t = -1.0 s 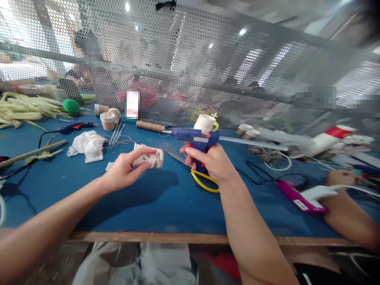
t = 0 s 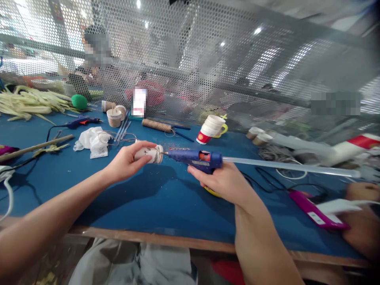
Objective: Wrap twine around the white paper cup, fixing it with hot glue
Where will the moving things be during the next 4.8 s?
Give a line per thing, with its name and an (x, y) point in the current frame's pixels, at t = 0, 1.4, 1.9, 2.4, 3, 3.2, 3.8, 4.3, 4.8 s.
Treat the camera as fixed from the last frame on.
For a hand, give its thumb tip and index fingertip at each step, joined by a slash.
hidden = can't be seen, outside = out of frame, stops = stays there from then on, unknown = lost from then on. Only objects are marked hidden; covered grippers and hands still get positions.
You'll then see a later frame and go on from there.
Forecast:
left hand: (151, 156)/(156, 147) (151, 160)/(159, 149) (152, 162)/(160, 152) (152, 163)/(160, 153) (153, 162)/(160, 152) (152, 162)/(159, 152) (152, 158)/(158, 149) (152, 158)/(157, 149) (152, 163)/(161, 153)
right hand: (189, 168)/(196, 176) (193, 167)/(202, 177) (192, 166)/(203, 178) (193, 166)/(204, 177) (193, 167)/(202, 177) (193, 168)/(203, 178) (191, 171)/(206, 184) (192, 171)/(205, 184) (195, 168)/(203, 179)

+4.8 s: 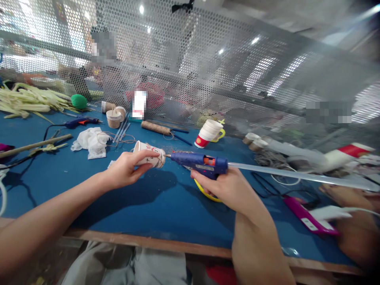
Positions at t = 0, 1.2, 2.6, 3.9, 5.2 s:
right hand: (193, 172)/(200, 183) (193, 171)/(204, 183) (191, 174)/(206, 188) (191, 172)/(201, 183) (192, 175)/(205, 187)

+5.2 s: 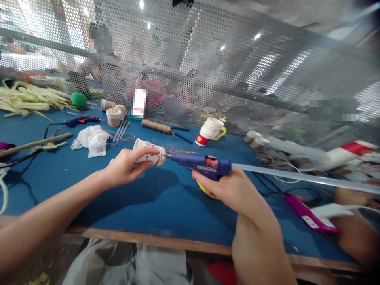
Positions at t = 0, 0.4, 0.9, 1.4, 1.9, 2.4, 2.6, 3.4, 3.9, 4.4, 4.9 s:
white printed paper cup: (150, 153) (151, 155) (154, 156) (154, 158) (158, 169) (159, 171) (158, 171) (160, 170) (159, 168) stops
blue hot glue gun: (204, 162) (206, 160) (202, 138) (179, 146) stops
strand of brown twine: (161, 157) (164, 159) (166, 160) (167, 163) (172, 176) (177, 162) (177, 161) (175, 163) (174, 166) stops
left hand: (151, 161)/(158, 152) (152, 166)/(161, 158) (153, 167)/(162, 159) (154, 170)/(164, 164) (157, 182)/(168, 179) (158, 176)/(167, 160) (158, 174)/(166, 161) (158, 177)/(168, 165) (158, 176)/(168, 164) (157, 174)/(164, 162) (158, 171)/(164, 160)
right hand: (193, 173)/(205, 185) (194, 170)/(204, 181) (196, 142)/(198, 148) (180, 143)/(182, 149) (156, 159)/(155, 159) (178, 145)/(175, 142) (180, 146)/(177, 142) (174, 150)/(172, 147) (171, 154)/(168, 150) (168, 156)/(165, 153) (166, 157)/(164, 154)

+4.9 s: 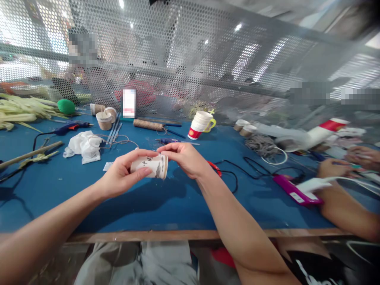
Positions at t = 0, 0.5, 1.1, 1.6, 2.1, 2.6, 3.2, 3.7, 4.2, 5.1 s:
white printed paper cup: (150, 165) (150, 164) (145, 155) (144, 154) (144, 152) (141, 154) (143, 156) (143, 157) (146, 161) (144, 159)
strand of brown twine: (164, 162) (164, 162) (157, 154) (155, 153) (156, 151) (152, 154) (153, 156) (154, 157) (157, 161) (152, 159)
left hand: (151, 169)/(156, 157) (151, 169)/(156, 157) (147, 157)/(149, 146) (146, 157)/(148, 146) (146, 160)/(150, 147) (143, 150)/(144, 138) (147, 156)/(149, 148) (147, 157)/(150, 148) (150, 164)/(155, 151) (145, 156)/(150, 152)
right hand: (159, 154)/(157, 152) (158, 154)/(156, 152) (165, 144)/(165, 146) (157, 154)/(158, 157) (158, 153)/(159, 155) (155, 161)/(157, 162) (156, 159)/(158, 161) (155, 160)/(159, 163) (162, 146)/(151, 150) (176, 150)/(178, 149)

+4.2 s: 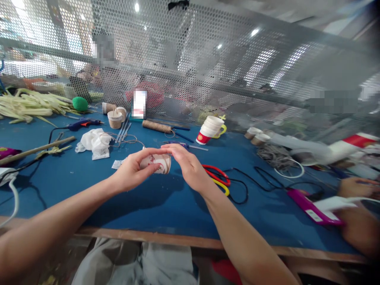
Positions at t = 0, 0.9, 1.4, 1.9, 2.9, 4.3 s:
white printed paper cup: (156, 162) (153, 160) (152, 158) (148, 155) (148, 156) (150, 158)
blue hot glue gun: (180, 146) (182, 147) (206, 137) (195, 156) (193, 162) (196, 161)
strand of brown twine: (167, 163) (161, 161) (160, 160) (156, 156) (156, 156) (158, 159)
left hand: (159, 166)/(165, 154) (155, 157)/(159, 154) (154, 158)/(159, 152) (152, 152)/(154, 149) (151, 151)/(153, 148) (153, 155)/(156, 151)
right hand: (173, 149)/(161, 152) (184, 154)/(186, 153) (191, 147)/(190, 149) (184, 166)/(192, 175) (184, 171)/(190, 176) (187, 170)/(194, 177)

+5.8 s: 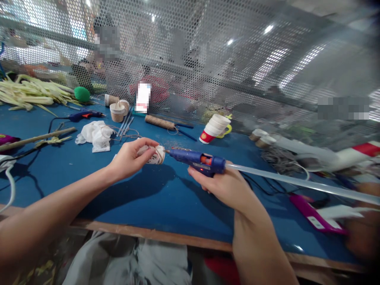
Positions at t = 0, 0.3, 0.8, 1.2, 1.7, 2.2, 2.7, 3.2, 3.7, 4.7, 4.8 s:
left hand: (155, 149)/(158, 146) (153, 148)/(156, 145) (155, 149)/(158, 147) (154, 149)/(156, 146) (155, 151)/(158, 148) (154, 149)/(157, 147) (156, 151)/(158, 148) (155, 151)/(159, 148) (155, 153)/(160, 149) (155, 156)/(161, 151) (156, 158)/(162, 151)
right hand: (189, 169)/(196, 176) (187, 170)/(194, 178) (188, 170)/(197, 178) (189, 173)/(195, 178) (190, 170)/(196, 176) (189, 174)/(197, 179) (190, 170)/(196, 176) (192, 170)/(198, 177) (193, 171)/(201, 180) (195, 170)/(205, 182) (195, 169)/(207, 181)

